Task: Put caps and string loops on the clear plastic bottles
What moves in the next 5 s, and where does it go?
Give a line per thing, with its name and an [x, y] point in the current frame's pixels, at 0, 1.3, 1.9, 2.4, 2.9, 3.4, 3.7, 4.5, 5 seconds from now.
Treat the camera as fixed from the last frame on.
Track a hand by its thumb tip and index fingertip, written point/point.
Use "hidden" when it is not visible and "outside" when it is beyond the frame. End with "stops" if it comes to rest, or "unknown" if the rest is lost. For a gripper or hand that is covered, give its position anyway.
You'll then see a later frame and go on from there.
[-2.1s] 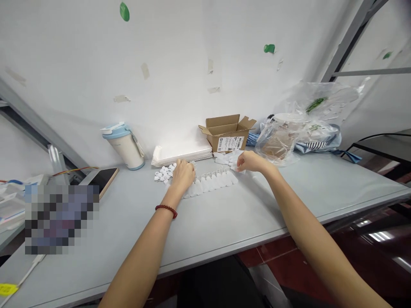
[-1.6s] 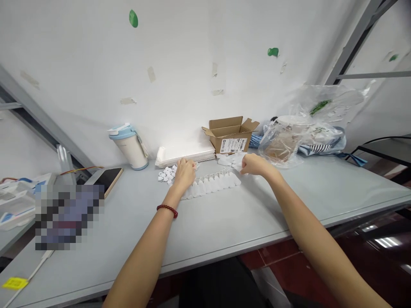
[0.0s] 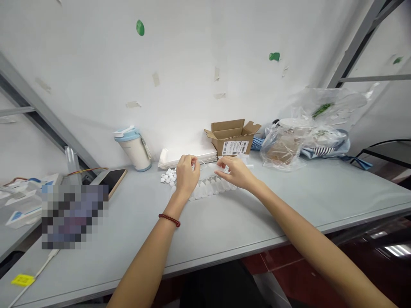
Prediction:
small clear plastic bottle: [223, 168] [216, 164] [214, 164] [213, 165] [212, 164] [213, 169] [207, 180] [170, 222] [169, 222]
left hand: [195, 162]/[198, 161] [204, 166]/[208, 166] [210, 162]/[210, 160] [212, 162]/[211, 163] [212, 165]/[210, 159] [218, 175]/[217, 160] [213, 189]/[211, 171] [177, 233]/[177, 212] [174, 234]/[179, 211]
right hand: [216, 171]/[218, 170] [217, 167]/[212, 155] [215, 168]/[211, 158] [214, 171]/[208, 162] [213, 165]/[210, 161] [214, 167]/[209, 165] [208, 177]/[205, 177] [192, 229]/[180, 222] [192, 228]/[181, 223]

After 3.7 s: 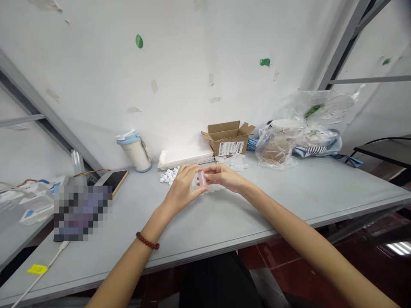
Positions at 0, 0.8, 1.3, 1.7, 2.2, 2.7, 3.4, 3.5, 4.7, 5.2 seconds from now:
small clear plastic bottle: [202, 179] [166, 219] stops
small clear plastic bottle: hidden hidden hidden hidden hidden hidden [235, 160] [235, 161] [208, 166] [204, 170]
left hand: [208, 187]/[206, 170] [175, 228]/[176, 209] [172, 229]/[177, 208] [165, 225]/[175, 211] [172, 210]/[174, 201] [181, 174]/[189, 175] [180, 177]/[192, 174] [180, 175]/[191, 169] [189, 177]/[198, 163] [196, 182]/[206, 166]
right hand: [203, 176]/[200, 176] [188, 223]/[178, 218] [188, 223]/[179, 219] [189, 223]/[179, 220] [192, 218]/[181, 215] [232, 159]/[227, 159] [241, 166]/[234, 163] [240, 170]/[235, 164] [208, 170]/[205, 167] [207, 173]/[202, 167]

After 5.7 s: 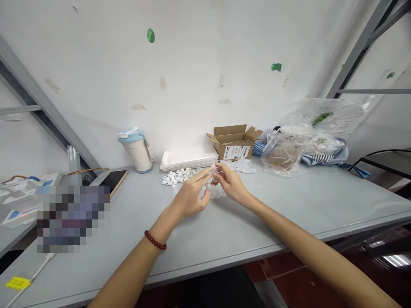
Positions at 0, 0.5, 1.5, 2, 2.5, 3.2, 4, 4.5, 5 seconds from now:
small clear plastic bottle: [214, 175] [210, 176] [211, 180] [209, 181] [206, 186] [180, 231] [180, 224] stops
left hand: [208, 189]/[220, 175] [212, 181]/[210, 170] [211, 185]/[212, 172] [211, 186]/[214, 174] [208, 193]/[205, 179] [181, 242]/[185, 223] [174, 235]/[177, 212] stops
right hand: [215, 174]/[211, 167] [213, 175]/[207, 173] [209, 177]/[208, 174] [209, 177]/[207, 175] [205, 184]/[202, 183] [189, 231]/[187, 226] [180, 244]/[188, 223] [179, 239]/[187, 222] [179, 239]/[187, 223]

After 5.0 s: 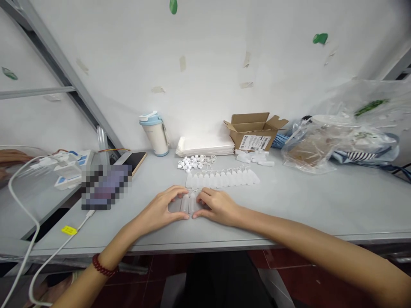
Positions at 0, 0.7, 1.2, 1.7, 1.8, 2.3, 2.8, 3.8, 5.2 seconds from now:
left hand: [190, 214]/[191, 193] [200, 161]/[205, 162] [196, 167]/[204, 168] [194, 166]/[204, 168] [194, 166]/[203, 168] [194, 166]/[203, 165] [194, 165]/[203, 164] [195, 162]/[204, 162] [201, 160]/[205, 153]
right hand: [192, 218]/[199, 204] [225, 164]/[226, 168] [246, 155]/[242, 156] [249, 159]/[245, 159] [249, 160]/[244, 159] [249, 160]/[244, 159] [248, 159]/[243, 159] [240, 159]/[243, 167] [239, 156]/[237, 153]

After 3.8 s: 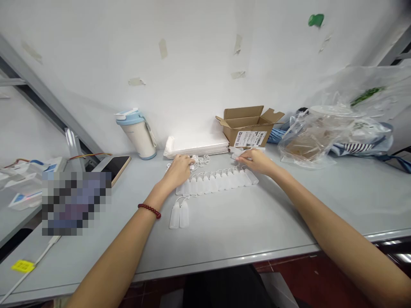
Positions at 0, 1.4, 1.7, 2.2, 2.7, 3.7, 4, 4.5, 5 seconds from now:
small clear plastic bottle: [236, 157] [232, 155] [233, 157] [231, 160] [230, 161] [218, 162] stops
left hand: [186, 165]/[196, 164] [193, 162]/[197, 153] [195, 158]/[200, 146] [192, 161]/[199, 150] [192, 154]/[195, 148] [214, 167]/[222, 154] [216, 170]/[224, 155] [215, 170]/[224, 159] [213, 168]/[224, 163]
right hand: [235, 158]/[239, 166] [234, 155]/[232, 152] [229, 158]/[228, 155] [225, 162]/[224, 159] [224, 163]/[222, 159] [218, 166]/[221, 168] [218, 165]/[223, 167] [219, 165]/[218, 161] [220, 164]/[220, 156]

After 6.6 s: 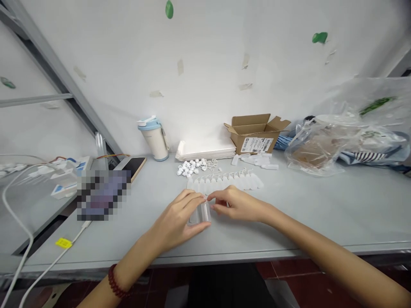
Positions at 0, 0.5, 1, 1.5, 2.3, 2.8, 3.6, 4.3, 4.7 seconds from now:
small clear plastic bottle: [236, 160] [236, 160] [236, 160] [236, 160] [235, 161] [239, 162] [221, 166] stops
left hand: [208, 223]/[211, 202] [206, 227]/[209, 209] [204, 221]/[209, 204] [203, 218]/[208, 202] [217, 168]/[223, 171] [197, 157]/[203, 158] [214, 166]/[213, 162] [217, 168]/[222, 164] [217, 170]/[225, 169]
right hand: [213, 207]/[206, 205] [212, 216]/[209, 215] [210, 216]/[207, 212] [212, 196]/[210, 198] [246, 162]/[232, 159] [244, 163]/[235, 163] [226, 166]/[227, 163] [221, 174]/[222, 165] [223, 171]/[222, 163]

